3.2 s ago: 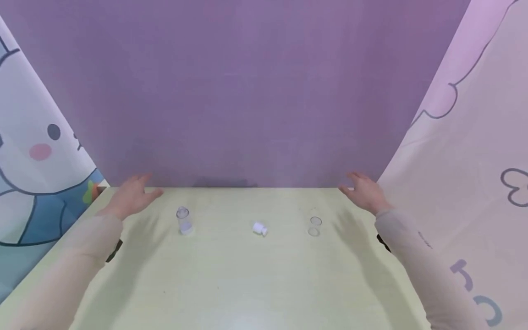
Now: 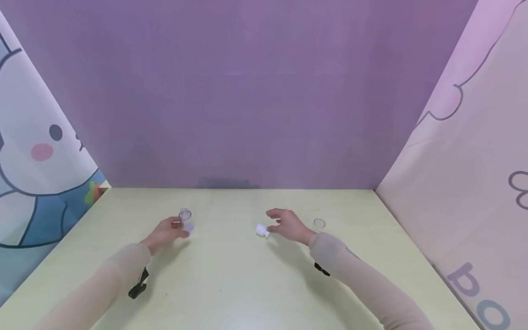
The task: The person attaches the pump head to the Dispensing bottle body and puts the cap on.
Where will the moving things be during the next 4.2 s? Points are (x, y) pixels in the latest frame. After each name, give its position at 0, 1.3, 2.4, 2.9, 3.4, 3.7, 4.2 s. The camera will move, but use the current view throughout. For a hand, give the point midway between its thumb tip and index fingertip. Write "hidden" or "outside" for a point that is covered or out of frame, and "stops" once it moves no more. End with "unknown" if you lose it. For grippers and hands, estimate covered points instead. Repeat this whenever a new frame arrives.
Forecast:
clear dispensing bottle body: (186, 223) (186, 222) (188, 221) (197, 220) (207, 222) (213, 220) (218, 222)
white pump head: (262, 231) (262, 231) (262, 229) (261, 227) (266, 227) (269, 226) (274, 223)
left hand: (182, 227) (186, 226) (185, 225) (195, 225) (205, 225) (210, 223) (214, 224)
right hand: (265, 222) (258, 231) (258, 230) (257, 229) (262, 229) (265, 228) (269, 224)

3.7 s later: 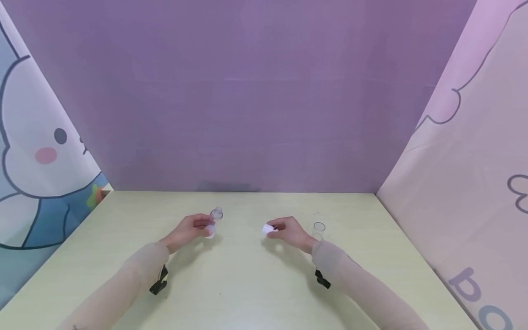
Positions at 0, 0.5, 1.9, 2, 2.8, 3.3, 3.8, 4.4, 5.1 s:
clear dispensing bottle body: (214, 223) (218, 224) (231, 231) (232, 231) (237, 232) (238, 233) (239, 234) (241, 232) (244, 231)
white pump head: (269, 229) (274, 226) (263, 220) (262, 220) (257, 222) (256, 223) (256, 224) (257, 221) (259, 218)
left hand: (210, 225) (214, 226) (226, 233) (227, 233) (233, 234) (236, 234) (236, 235) (239, 232) (241, 229)
right hand: (265, 231) (269, 227) (260, 222) (259, 222) (253, 222) (250, 223) (250, 226) (251, 222) (253, 217)

